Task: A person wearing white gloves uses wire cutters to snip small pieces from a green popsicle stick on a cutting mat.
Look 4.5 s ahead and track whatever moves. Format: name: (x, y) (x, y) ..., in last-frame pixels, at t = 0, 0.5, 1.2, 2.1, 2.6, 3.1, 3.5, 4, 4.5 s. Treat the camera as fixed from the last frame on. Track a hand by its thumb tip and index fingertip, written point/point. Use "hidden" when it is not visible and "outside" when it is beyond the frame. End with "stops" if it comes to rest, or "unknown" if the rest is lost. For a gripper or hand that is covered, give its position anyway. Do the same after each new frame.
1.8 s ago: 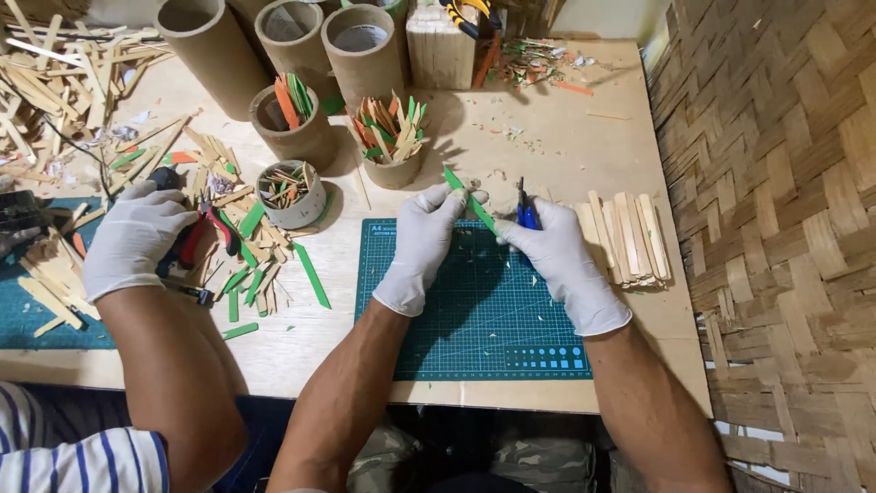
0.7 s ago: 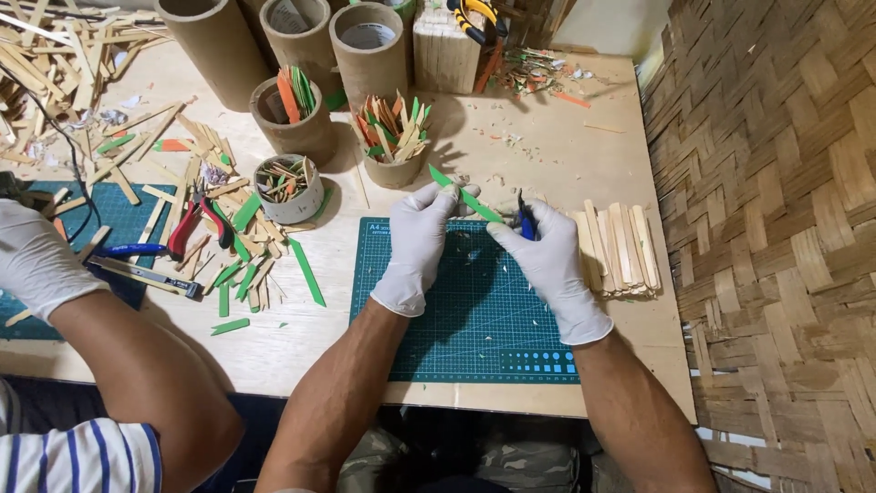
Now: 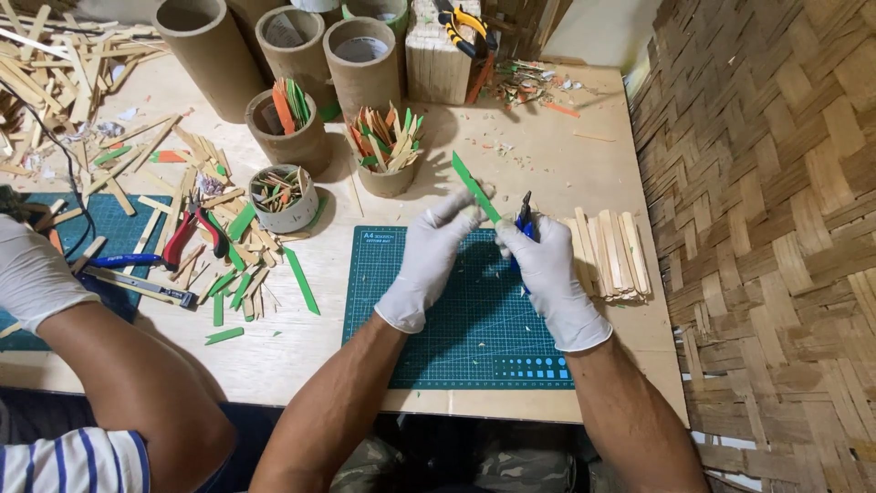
green popsicle stick: (476, 189) (461, 192) (518, 230) (521, 228) (524, 231) (516, 234) (517, 231) (507, 231) (501, 227)
blue-handled wire cutters: (526, 225) (518, 225) (552, 216) (562, 211) (570, 209) (564, 215) (560, 216) (547, 222) (544, 217)
left hand: (493, 206)/(486, 180) (482, 205)/(480, 194) (514, 260)/(522, 248) (511, 254)/(517, 242) (506, 262)/(528, 242) (502, 265)/(514, 250) (512, 252)/(521, 239) (508, 240)/(512, 242) (496, 232)/(502, 245)
right hand: (493, 224)/(500, 236) (485, 225)/(494, 229) (510, 231)/(517, 206) (527, 201)/(534, 210) (540, 193)/(547, 209) (529, 203)/(537, 214) (527, 203)/(532, 212) (514, 210)/(517, 218) (513, 206)/(520, 213)

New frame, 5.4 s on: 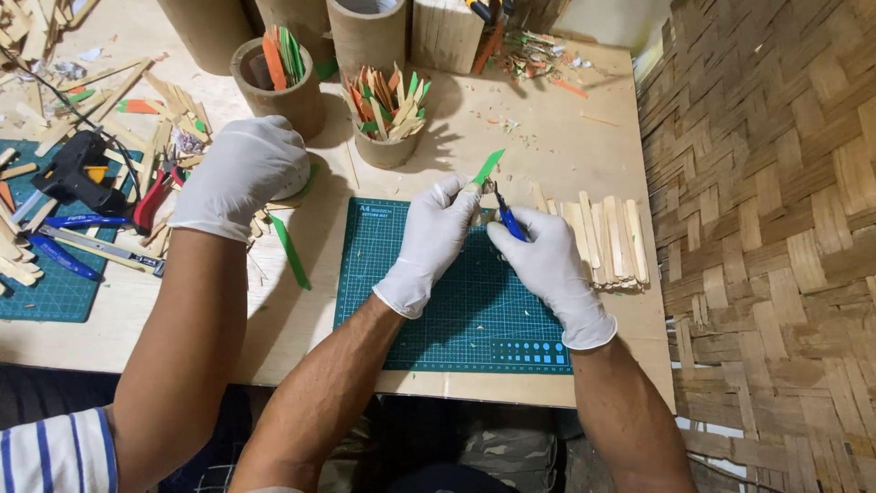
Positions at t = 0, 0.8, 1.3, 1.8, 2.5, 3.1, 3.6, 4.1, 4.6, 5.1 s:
green popsicle stick: (479, 179) (483, 185) (481, 184) (480, 185) (479, 185) (474, 187) (472, 186) (475, 184) (480, 179) (514, 233)
blue-handled wire cutters: (508, 218) (508, 220) (505, 220) (504, 219) (501, 222) (496, 220) (495, 220) (496, 221) (547, 188) (555, 193)
left hand: (476, 186)/(484, 196) (483, 194)/(493, 203) (479, 192)/(490, 191) (483, 196)/(491, 190) (478, 196)/(489, 189) (473, 197)/(480, 188) (473, 197)/(480, 189) (473, 196)/(483, 191) (477, 187)/(477, 192) (508, 239)/(516, 251)
right hand: (485, 227)/(496, 239) (486, 226)/(494, 243) (486, 223)/(499, 247) (478, 224)/(491, 246) (482, 223)/(493, 246) (489, 217)/(497, 246) (488, 218)/(496, 246) (491, 223)/(495, 243) (519, 203)/(525, 180) (515, 208)/(531, 193)

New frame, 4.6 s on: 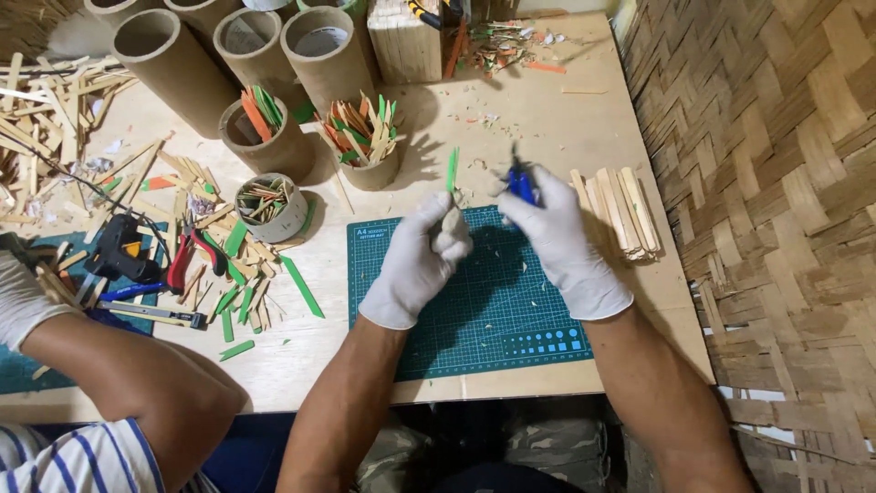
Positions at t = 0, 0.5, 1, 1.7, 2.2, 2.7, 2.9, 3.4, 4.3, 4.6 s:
green popsicle stick: (450, 185) (494, 230) (502, 231) (498, 210) (497, 211) (526, 197) (526, 198) (520, 202) (471, 160) (474, 161)
blue-handled wire cutters: (519, 179) (528, 182) (539, 183) (536, 175) (532, 179) (569, 159) (567, 160) (561, 163) (495, 217) (498, 217)
left hand: (450, 193)/(450, 198) (490, 237)/(499, 247) (500, 231)/(497, 248) (502, 217)/(496, 227) (498, 220)/(494, 226) (506, 226)/(509, 226) (508, 226)/(513, 228) (513, 235)/(512, 233) (466, 197)/(467, 205) (468, 197)/(469, 204)
right hand: (494, 200)/(496, 176) (491, 206)/(504, 187) (501, 195)/(518, 172) (497, 192)/(512, 175) (499, 198)/(513, 184) (533, 176)/(543, 156) (532, 177)/(543, 157) (524, 184)/(537, 161) (475, 232)/(475, 206) (478, 231)/(480, 204)

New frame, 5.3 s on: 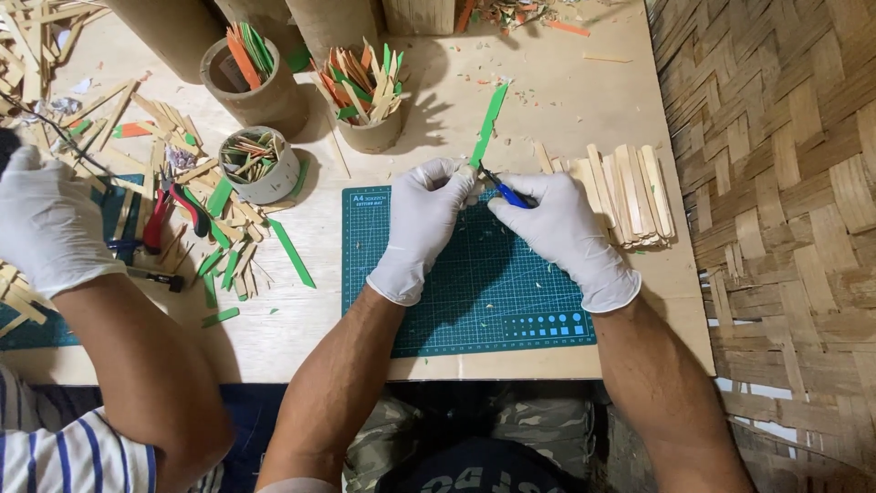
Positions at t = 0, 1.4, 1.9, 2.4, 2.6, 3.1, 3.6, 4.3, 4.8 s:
green popsicle stick: (487, 129) (485, 127) (481, 124) (518, 147) (521, 151) (531, 160) (533, 169) (514, 191) (510, 184)
blue-handled wire cutters: (508, 193) (507, 193) (535, 173) (553, 148) (548, 149) (585, 134) (590, 134) (558, 153) (552, 155)
left hand: (477, 171)/(478, 174) (479, 173)/(479, 175) (473, 167)/(476, 171) (506, 188)/(508, 201) (510, 193)/(511, 200) (513, 200)/(513, 201) (514, 212)/(515, 204) (518, 214)/(517, 196) (523, 209)/(512, 186)
right hand: (488, 204)/(493, 175) (492, 193)/(494, 183) (508, 184)/(505, 166) (504, 170)/(518, 139) (507, 174)/(524, 141) (544, 148)/(551, 136) (539, 148)/(558, 134) (512, 167)/(536, 146) (508, 163)/(529, 143)

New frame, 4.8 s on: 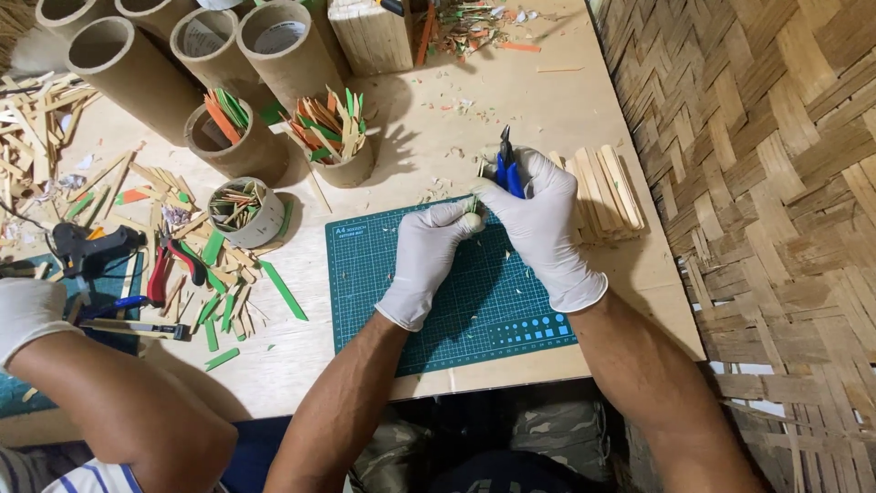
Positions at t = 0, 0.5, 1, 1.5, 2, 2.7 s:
green popsicle stick: (475, 199) (480, 197) (451, 182) (425, 171) (425, 194) (461, 205)
blue-handled wire cutters: (506, 167) (516, 160) (516, 155) (482, 178) (486, 181) (510, 180)
left hand: (493, 221)/(481, 200) (494, 222)/(481, 202) (466, 199)/(464, 187) (448, 187)/(449, 174) (403, 187)/(410, 164) (433, 207)/(437, 183)
right hand: (467, 180)/(483, 160) (468, 175)/(492, 152) (477, 169)/(495, 149) (448, 207)/(459, 185) (450, 220)/(463, 192) (494, 206)/(493, 188)

